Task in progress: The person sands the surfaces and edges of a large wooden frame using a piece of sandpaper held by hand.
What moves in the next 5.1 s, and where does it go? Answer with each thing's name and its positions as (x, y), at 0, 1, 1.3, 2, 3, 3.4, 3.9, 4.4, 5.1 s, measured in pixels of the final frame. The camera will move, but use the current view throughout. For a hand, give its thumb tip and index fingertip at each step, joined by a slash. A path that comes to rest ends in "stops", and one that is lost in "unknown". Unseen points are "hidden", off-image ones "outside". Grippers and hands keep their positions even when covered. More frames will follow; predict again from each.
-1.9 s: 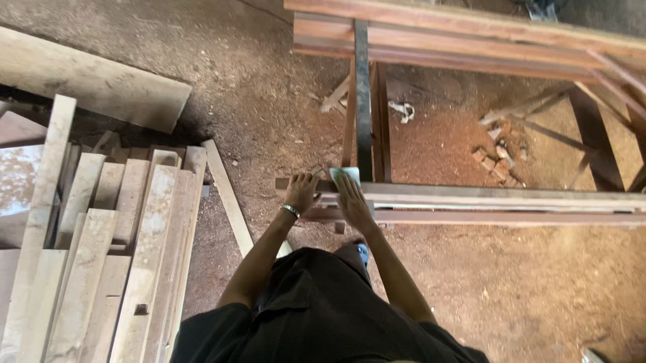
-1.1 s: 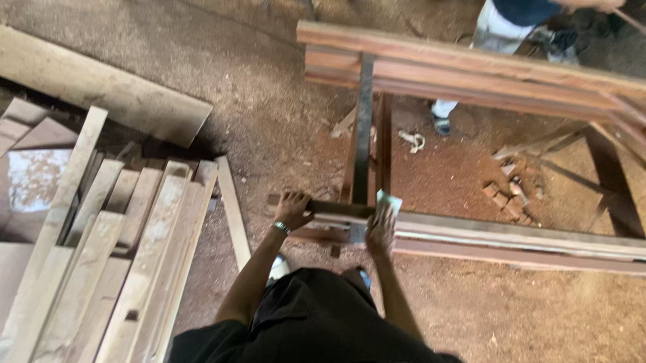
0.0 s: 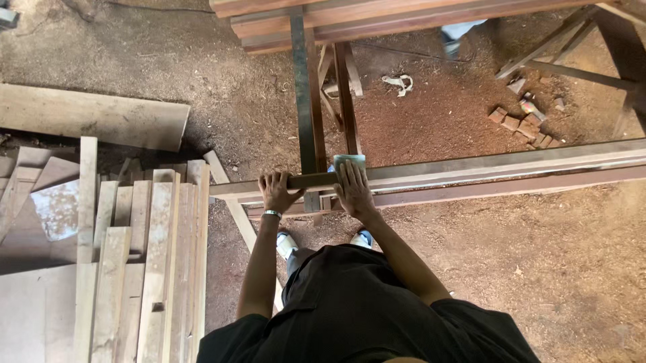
light blue-green sandpaper: (349, 165) (346, 166) (357, 167) (382, 152) (370, 155) (379, 153) (387, 147) (390, 150) (375, 152)
left hand: (305, 192)/(289, 175) (302, 192)/(288, 175) (300, 190)/(287, 174) (299, 184)/(283, 174) (333, 169)/(324, 160) (335, 170)/(328, 159) (337, 183)/(329, 163) (326, 186)/(318, 165) (334, 190)/(320, 166)
right hand: (335, 185)/(342, 164) (334, 179)/(338, 161) (340, 178)/(352, 161) (368, 160)/(375, 144) (354, 170)/(361, 152) (361, 167)/(367, 147) (369, 154)/(380, 139) (374, 156)/(383, 139) (362, 160)/(362, 142)

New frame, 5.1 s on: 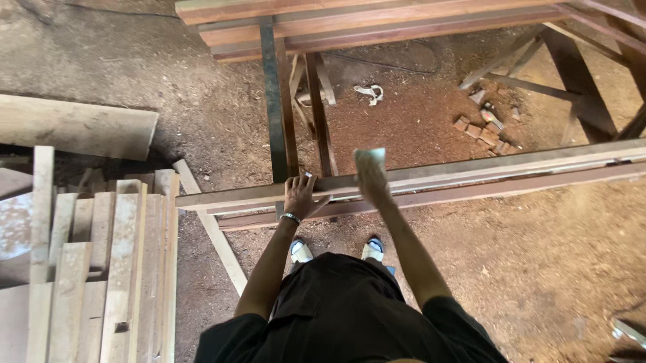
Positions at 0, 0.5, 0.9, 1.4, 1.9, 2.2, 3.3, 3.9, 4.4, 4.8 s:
light blue-green sandpaper: (369, 159) (405, 154) (432, 149) (419, 158) (395, 160) (413, 153) (415, 155) (417, 159) (422, 168) (400, 170)
left hand: (330, 198)/(315, 175) (373, 188)/(358, 164) (365, 185)/(356, 164) (362, 186)/(357, 165) (357, 188)/(355, 167) (359, 189)/(355, 170) (350, 193)/(345, 174) stops
right hand: (357, 167)/(356, 150) (389, 164)/(393, 148) (416, 165)/(422, 147) (408, 177)/(409, 158) (380, 176)/(385, 159) (392, 159)/(402, 146) (393, 165)/(405, 147) (397, 166)/(410, 151) (402, 181)/(411, 165) (387, 188)/(394, 170)

